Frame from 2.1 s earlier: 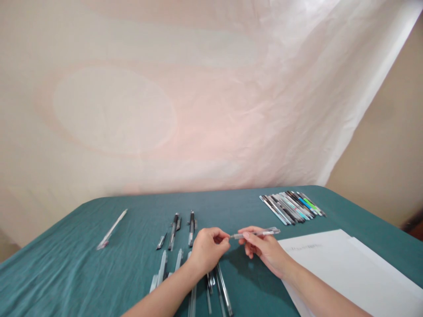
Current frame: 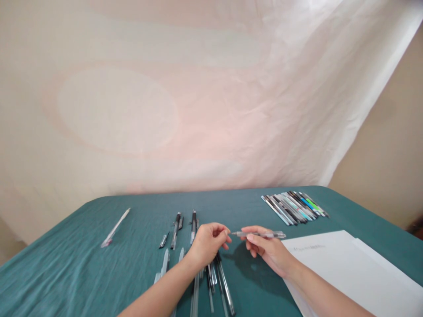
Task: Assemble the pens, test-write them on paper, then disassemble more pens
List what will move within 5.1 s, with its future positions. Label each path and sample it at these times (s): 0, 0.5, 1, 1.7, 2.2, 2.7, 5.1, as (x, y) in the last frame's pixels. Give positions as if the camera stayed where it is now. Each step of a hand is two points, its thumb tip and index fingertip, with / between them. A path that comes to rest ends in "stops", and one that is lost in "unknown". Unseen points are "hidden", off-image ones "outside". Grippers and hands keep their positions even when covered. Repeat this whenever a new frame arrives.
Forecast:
clear pen with grey grip: (258, 234) (258, 236) (259, 236) (258, 237) (259, 237) (258, 238) (363, 241)
right hand: (249, 237)/(244, 231) (248, 240)/(243, 234) (248, 241)/(243, 235) (248, 243)/(244, 239) (249, 242)/(246, 237) (249, 244)/(246, 242) (339, 238)/(340, 247)

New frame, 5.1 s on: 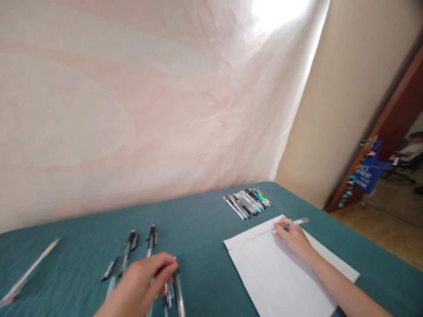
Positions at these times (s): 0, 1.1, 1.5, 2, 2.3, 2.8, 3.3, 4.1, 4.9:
clear pen with grey grip: (291, 225) (290, 225) (294, 225) (277, 246) (264, 263) (259, 267) (255, 257) (228, 207) (223, 214)
right hand: (277, 226)/(278, 233) (277, 225)/(278, 232) (278, 223)/(279, 231) (266, 236)/(260, 232) (253, 247)/(250, 247) (251, 252)/(251, 258) (256, 259)/(243, 241) (226, 208)/(219, 198) (188, 277)/(183, 275)

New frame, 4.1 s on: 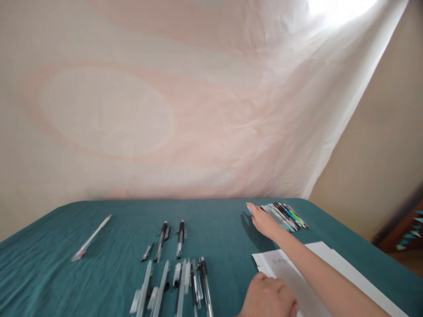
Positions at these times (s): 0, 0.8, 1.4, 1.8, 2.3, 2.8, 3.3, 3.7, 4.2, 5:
pen with black grip: (206, 287) (206, 287) (211, 300) (222, 293) (218, 289) (218, 275) (236, 274) (237, 267) (229, 265) (221, 255)
thin ink refill: hidden hidden (205, 304) (205, 304) (205, 304) (208, 298) (223, 260) (221, 256) (212, 249) (189, 233)
left hand: (296, 311)/(288, 306) (231, 250)/(240, 245) (200, 246)/(200, 253) (202, 249)/(202, 256) (200, 248)/(201, 254) (200, 247)/(201, 253) (199, 246)/(199, 251) (193, 234)/(192, 237) (198, 239)/(197, 245) (181, 226)/(187, 225)
right hand: (255, 217)/(248, 204) (218, 278)/(213, 274) (214, 282)/(214, 278) (222, 276)/(216, 267) (205, 307)/(213, 295) (212, 306)/(219, 299) (229, 263)/(231, 270) (232, 262)/(232, 266) (222, 259)/(222, 264) (222, 260)/(214, 241)

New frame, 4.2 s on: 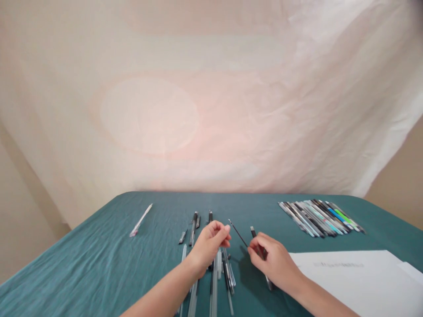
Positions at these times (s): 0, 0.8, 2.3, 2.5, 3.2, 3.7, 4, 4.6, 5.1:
pen with black grip: (262, 257) (252, 246) (258, 250) stops
thin ink refill: (242, 240) (219, 222) hidden hidden hidden hidden hidden hidden hidden
left hand: (229, 228)/(228, 234) (212, 214)/(217, 214) (233, 257)/(231, 254) (233, 257)/(231, 254) (233, 251)/(232, 252) (227, 227)/(227, 233) (230, 229)/(229, 236) (234, 232)/(233, 237) (235, 234)/(235, 237)
right hand: (253, 250)/(254, 255) (253, 251)/(245, 232) (253, 250)/(244, 241) (253, 250)/(244, 241) (252, 251)/(244, 242) (251, 254)/(244, 245) (252, 253)/(245, 245) (252, 252)/(249, 251) (253, 252)/(247, 249)

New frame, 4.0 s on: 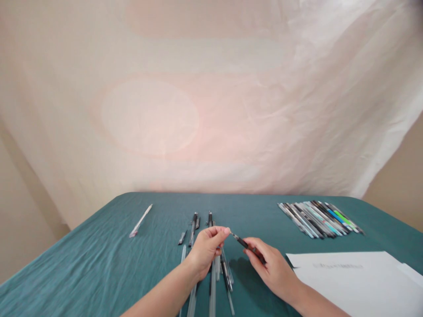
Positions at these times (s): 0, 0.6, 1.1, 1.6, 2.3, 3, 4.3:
pen with black grip: (255, 252) (255, 253) (256, 252) (256, 253) (253, 249) (253, 249) (300, 208)
left hand: (229, 230)/(228, 237) (233, 233)/(232, 238) (234, 235)/(234, 238) (234, 234)/(234, 236) (233, 233)/(232, 233) (232, 232)/(231, 233) (246, 247)/(246, 255)
right hand: (251, 254)/(244, 246) (251, 253)/(248, 252) (251, 252)/(246, 250) (252, 250)/(253, 253) (252, 250)/(247, 253) (251, 250)/(249, 255) (296, 212)/(291, 196)

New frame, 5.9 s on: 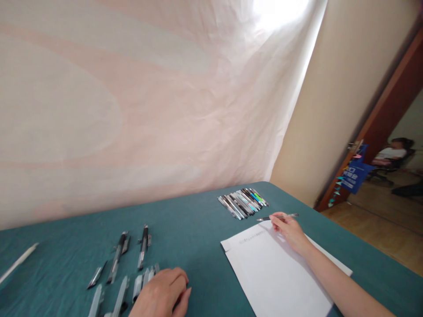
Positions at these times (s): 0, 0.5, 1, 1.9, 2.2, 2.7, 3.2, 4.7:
pen with black grip: (278, 217) (286, 219) (287, 221) (287, 221) (288, 221) (287, 221) (286, 222) (201, 268)
left hand: (190, 290)/(190, 294) (190, 290)/(194, 289) (189, 298)/(195, 279) (189, 297)/(195, 280) (190, 297)/(195, 282) (188, 299)/(195, 281) (188, 299)/(194, 287) (129, 266)/(139, 263)
right hand: (273, 217)/(273, 217) (272, 222)/(270, 221) (274, 225)/(276, 229) (275, 224)/(276, 228) (275, 224)/(276, 228) (276, 224)/(277, 228) (269, 223)/(270, 226) (190, 268)/(182, 254)

